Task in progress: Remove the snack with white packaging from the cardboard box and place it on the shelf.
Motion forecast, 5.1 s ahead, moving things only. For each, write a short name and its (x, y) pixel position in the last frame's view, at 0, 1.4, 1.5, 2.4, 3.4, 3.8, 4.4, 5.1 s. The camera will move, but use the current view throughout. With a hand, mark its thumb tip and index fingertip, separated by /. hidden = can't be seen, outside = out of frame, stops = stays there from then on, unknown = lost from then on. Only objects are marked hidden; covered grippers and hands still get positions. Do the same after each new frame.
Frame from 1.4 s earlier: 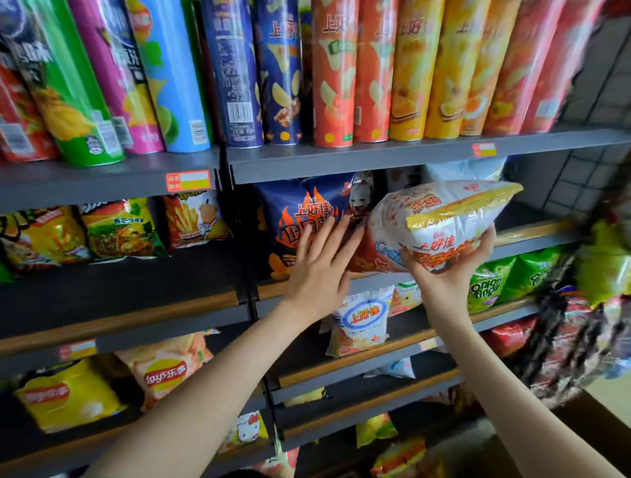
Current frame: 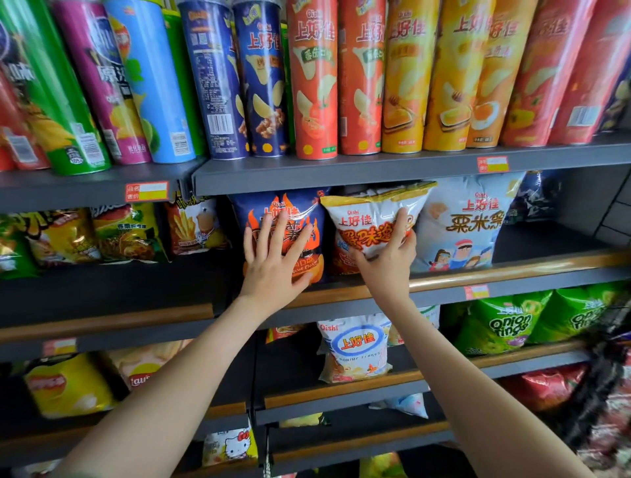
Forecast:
white snack bag with orange lettering: (373, 227) (373, 224) (372, 222) (362, 221) (367, 218) (364, 213) stops
left hand: (308, 267)/(303, 221) (312, 256)/(295, 213) (312, 257)/(295, 214) (316, 271)/(308, 221) (309, 274)/(312, 225) (307, 288)/(300, 249) outside/(105, 454) outside
right hand: (351, 249)/(403, 209) (356, 228)/(401, 180) (355, 226)/(401, 181) (345, 228)/(378, 182) (343, 232)/(380, 187) (359, 244)/(368, 203) (156, 453)/(152, 432) outside

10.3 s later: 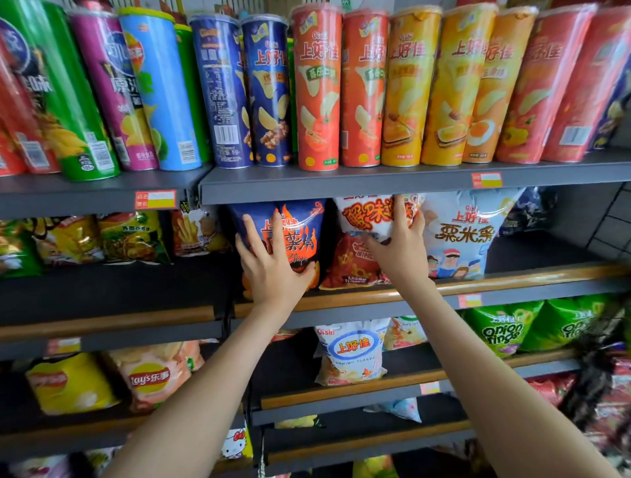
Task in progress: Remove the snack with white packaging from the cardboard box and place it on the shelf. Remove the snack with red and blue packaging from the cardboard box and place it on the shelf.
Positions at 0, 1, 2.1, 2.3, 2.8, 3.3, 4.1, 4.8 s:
white snack bag with orange lettering: (373, 237) (370, 238) hidden hidden hidden hidden hidden (233, 256)
red and blue fries snack bag: hidden hidden outside outside outside outside outside (103, 284)
left hand: (312, 265)/(274, 216) (293, 281)/(283, 234) outside outside outside outside outside (74, 318)/(74, 278)
right hand: (365, 233)/(401, 188) (346, 274)/(359, 215) outside outside outside outside outside (93, 326)/(136, 266)

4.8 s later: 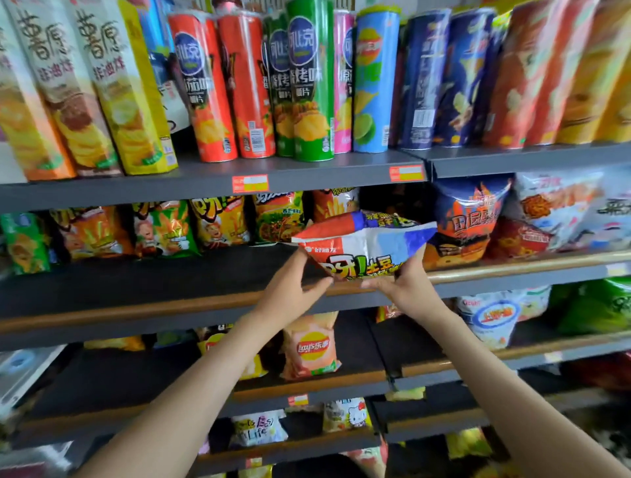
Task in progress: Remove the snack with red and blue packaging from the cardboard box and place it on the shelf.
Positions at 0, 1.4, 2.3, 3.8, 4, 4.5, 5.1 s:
red and blue fries snack bag: (363, 248) (352, 218) hidden hidden hidden (342, 222) (342, 222)
red and blue fries snack bag: outside outside outside outside outside (23, 466) (21, 382)
left hand: (331, 279)/(320, 246) (317, 262)/(306, 234) outside outside outside outside outside
right hand: (357, 284)/(387, 232) (339, 256)/(342, 214) outside outside outside outside/(49, 443) (47, 399)/(113, 318)

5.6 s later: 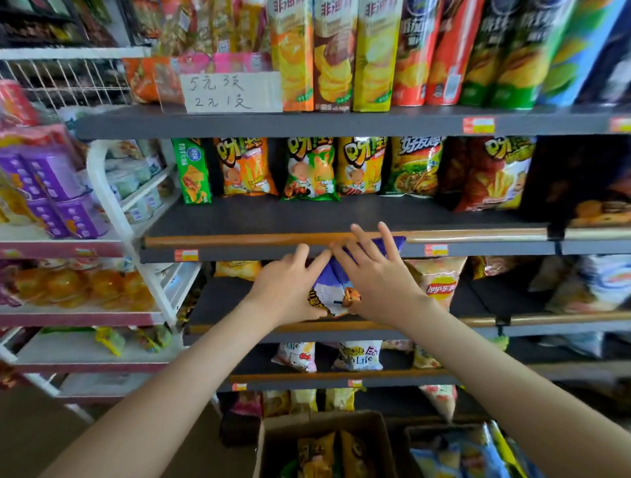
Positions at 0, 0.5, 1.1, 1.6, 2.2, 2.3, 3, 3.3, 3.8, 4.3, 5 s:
red and blue fries snack bag: (343, 278) (491, 296) outside outside outside outside outside outside outside (523, 222) (574, 188)
left hand: (331, 303)/(329, 241) (438, 295)/(460, 260) outside outside outside outside outside outside outside (476, 281)/(441, 239) (540, 209)/(517, 186)
right hand: (354, 307)/(348, 248) (458, 309)/(479, 250) outside outside outside outside outside outside outside (513, 259)/(490, 224) (553, 226)/(560, 193)

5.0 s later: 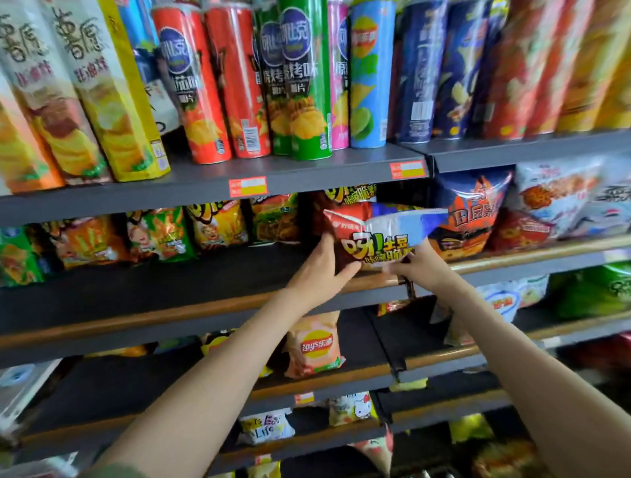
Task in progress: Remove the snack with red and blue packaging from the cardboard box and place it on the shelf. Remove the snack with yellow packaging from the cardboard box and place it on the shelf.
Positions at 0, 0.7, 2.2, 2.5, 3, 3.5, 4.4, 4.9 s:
red and blue fries snack bag: (383, 237) (361, 225) stops
yellow fries snack bag: outside outside outside outside outside (90, 392) (215, 273) (228, 242)
left hand: (357, 262)/(338, 236) (299, 314)/(296, 283) outside outside outside (48, 458)/outside (135, 321)/(140, 289) (184, 282)/(176, 247)
right hand: (386, 273)/(389, 237) (336, 282)/(356, 245) outside outside outside/(152, 426) (59, 456)/(96, 371) (194, 300)/(197, 261) (223, 282)/(234, 240)

